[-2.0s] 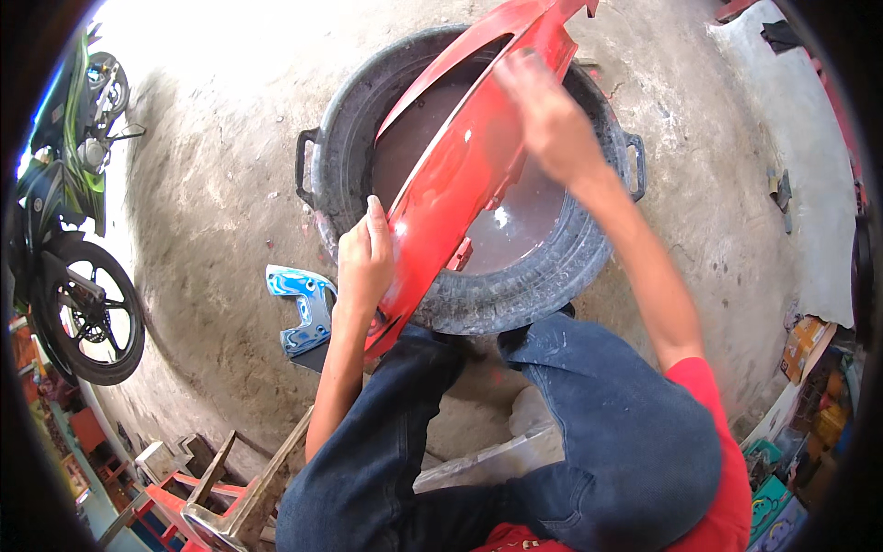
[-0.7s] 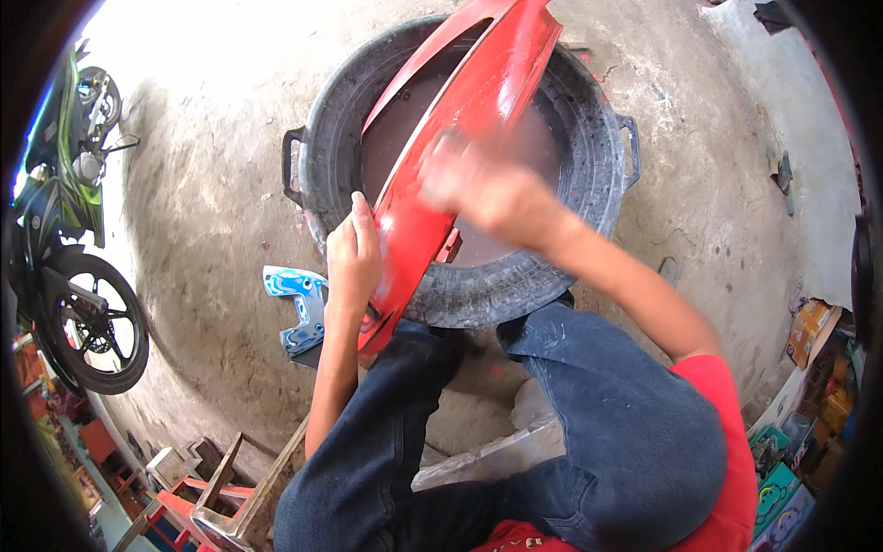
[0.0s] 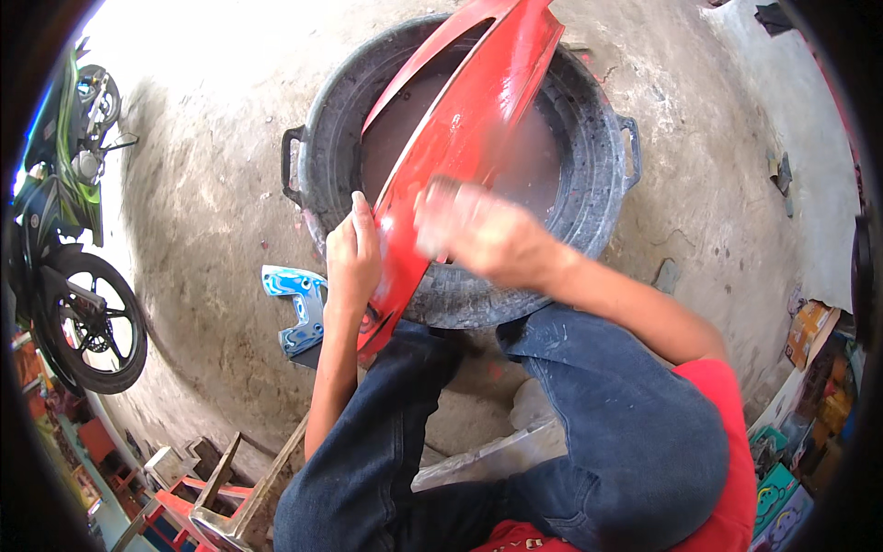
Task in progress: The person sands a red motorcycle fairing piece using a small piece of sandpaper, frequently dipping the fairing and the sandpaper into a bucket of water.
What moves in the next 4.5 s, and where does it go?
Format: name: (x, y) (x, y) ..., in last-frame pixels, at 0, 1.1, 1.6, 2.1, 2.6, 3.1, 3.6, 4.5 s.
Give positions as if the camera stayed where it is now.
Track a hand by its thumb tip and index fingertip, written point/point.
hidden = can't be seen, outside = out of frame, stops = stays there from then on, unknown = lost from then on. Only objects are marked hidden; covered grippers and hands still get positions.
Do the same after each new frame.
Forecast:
small piece of sandpaper: (436, 204) (433, 91) (448, 136) (563, 8) (433, 143) (509, 42) (439, 158) (438, 120)
left hand: (365, 203)/(372, 230) (368, 207)/(371, 222) (360, 202)/(370, 229) (363, 202)/(371, 228) (365, 201)/(371, 230) (367, 203)/(376, 223) (369, 214)/(370, 201) (364, 204)/(372, 222)
right hand: (458, 233)/(428, 211) (472, 120)/(437, 92) (468, 160)/(439, 129) (552, 49)/(548, 19) (458, 156)/(425, 137) (491, 101)/(467, 66) (460, 191)/(429, 172) (459, 163)/(430, 146)

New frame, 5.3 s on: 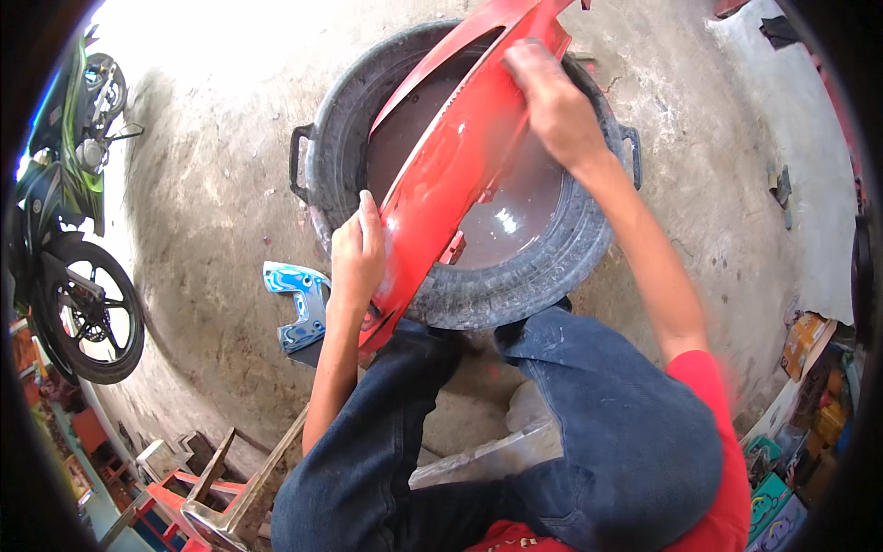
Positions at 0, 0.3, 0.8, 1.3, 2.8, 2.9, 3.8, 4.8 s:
small piece of sandpaper: (526, 57) (462, 119) (540, 36) (553, 36) (504, 85) (479, 116) (411, 198) (437, 223)
left hand: (371, 203)/(378, 222) (372, 210)/(374, 209) (374, 215)/(374, 202) (370, 201)/(377, 226) (372, 208)/(378, 217) (372, 207)/(379, 216) (345, 200)/(378, 221) (376, 204)/(380, 218)
right hand: (525, 95)/(507, 63) (483, 156)/(452, 138) (527, 74)/(518, 45) (541, 65)/(529, 38) (498, 147)/(475, 116) (482, 172)/(457, 143) (444, 211)/(419, 187) (466, 228)/(436, 207)

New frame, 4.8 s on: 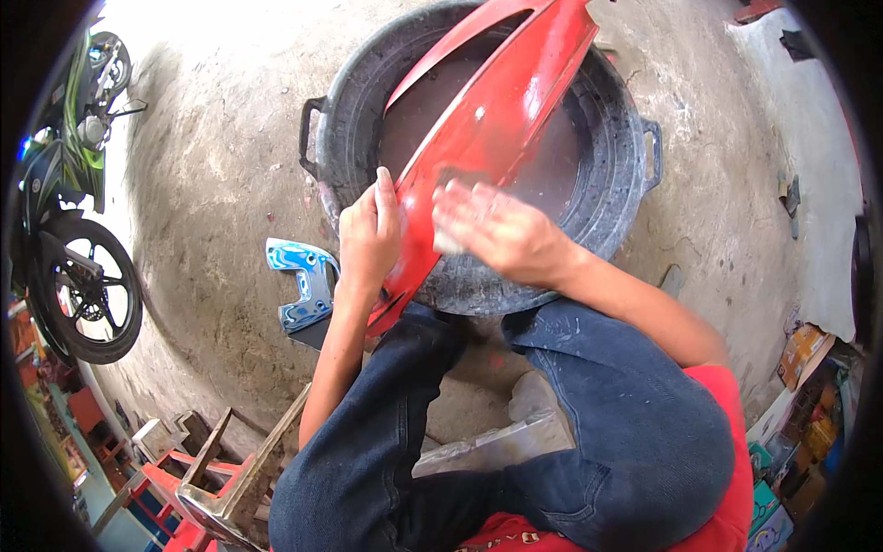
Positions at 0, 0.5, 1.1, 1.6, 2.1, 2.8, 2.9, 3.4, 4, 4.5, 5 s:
small piece of sandpaper: (453, 204) (525, 93) (456, 219) (458, 149) (521, 63) (538, 71) (509, 113) (524, 144) (535, 166) (456, 178) (438, 147)
left hand: (389, 182)/(392, 196) (383, 176)/(389, 207) (381, 178)/(388, 205) (362, 173)/(383, 210) (351, 178)/(393, 207) (379, 173)/(385, 209) stops
right hand: (482, 211)/(453, 188) (510, 157)/(492, 125) (484, 213)/(457, 191) (475, 177)/(452, 154) (493, 137)/(475, 99) (520, 134)/(502, 104) (512, 166)/(492, 132) (553, 173)/(545, 161) (533, 171)/(530, 161) (496, 197)/(467, 164) (474, 152)/(449, 124)

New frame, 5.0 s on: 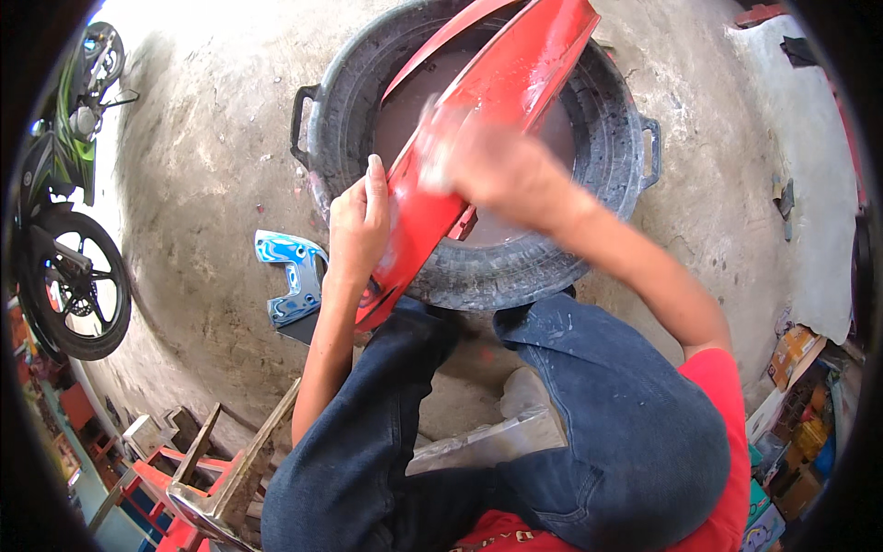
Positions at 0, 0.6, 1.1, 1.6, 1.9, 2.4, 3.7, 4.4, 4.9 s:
red motorcycle fairing: (462, 127) (464, 129) (464, 130) (464, 127) (464, 128) (465, 128) hidden (470, 257) (471, 253)
small piece of sandpaper: (433, 138) (542, 14) (503, 37) (511, 26) (453, 110) (485, 81) hidden (490, 150) (457, 192)
right hand: (471, 144)/(446, 115) (558, 48)/(550, 14) (521, 80)/(500, 46) (537, 65)/(520, 28) (487, 134)/(457, 97) (497, 133)/(480, 89) unknown

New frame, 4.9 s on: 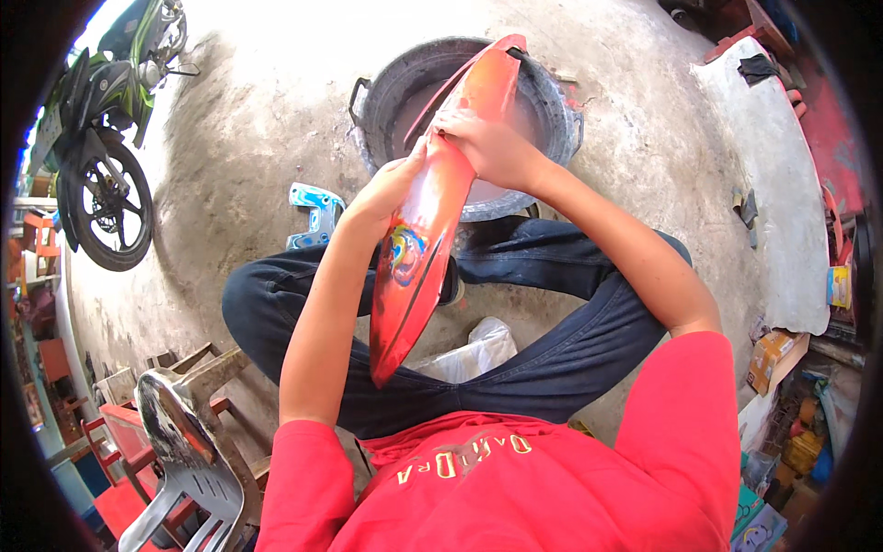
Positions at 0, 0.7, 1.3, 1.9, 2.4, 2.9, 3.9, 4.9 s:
red motorcycle fairing: (448, 163) (452, 161) (449, 165) (441, 162) (431, 159) (428, 160) (436, 151) (443, 156)
small piece of sandpaper: (443, 124) (457, 109) (445, 136) (460, 107) (476, 67) (439, 133) (449, 109) (421, 156)
left hand: (422, 146)/(439, 164) (434, 200)/(456, 186) (404, 187)/(458, 184) (373, 177)/(447, 171) (375, 168)/(434, 164) (369, 168)/(440, 169) (375, 165)/(443, 170) (389, 188)/(421, 176)
right hand: (454, 142)/(438, 123) (464, 125)/(450, 108) (465, 159)/(442, 141) (483, 135)/(456, 112) (498, 111)/(471, 82) (461, 166)/(430, 137) (476, 136)/(449, 102) (455, 180)/(417, 164)

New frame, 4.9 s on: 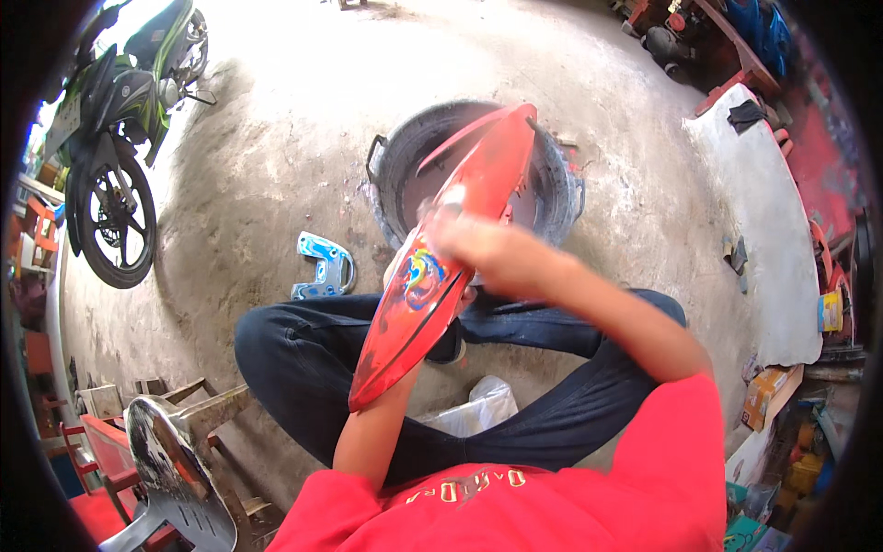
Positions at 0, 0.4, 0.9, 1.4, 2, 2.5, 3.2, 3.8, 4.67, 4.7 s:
small piece of sandpaper: (439, 221) (433, 223) (432, 247) (470, 189) (463, 194) (433, 248) (436, 231) (427, 257) (438, 231) (425, 259)
left hand: (403, 249)/(433, 239) (401, 260)/(436, 242) (406, 257)/(436, 241) (406, 260)/(440, 243) (408, 264)/(440, 245) (407, 260)/(440, 241) (409, 260)/(430, 243) (409, 259)/(438, 243) (425, 261)/(446, 242) (422, 261)/(444, 242)
right hand: (470, 246)/(435, 229) (467, 247)/(436, 222) (469, 263)/(432, 244) (475, 236)/(449, 210) (472, 240)/(451, 208) (464, 263)/(435, 241) (469, 251)/(437, 226) (463, 273)/(429, 253) (463, 268)/(434, 245) (458, 286)/(428, 266)

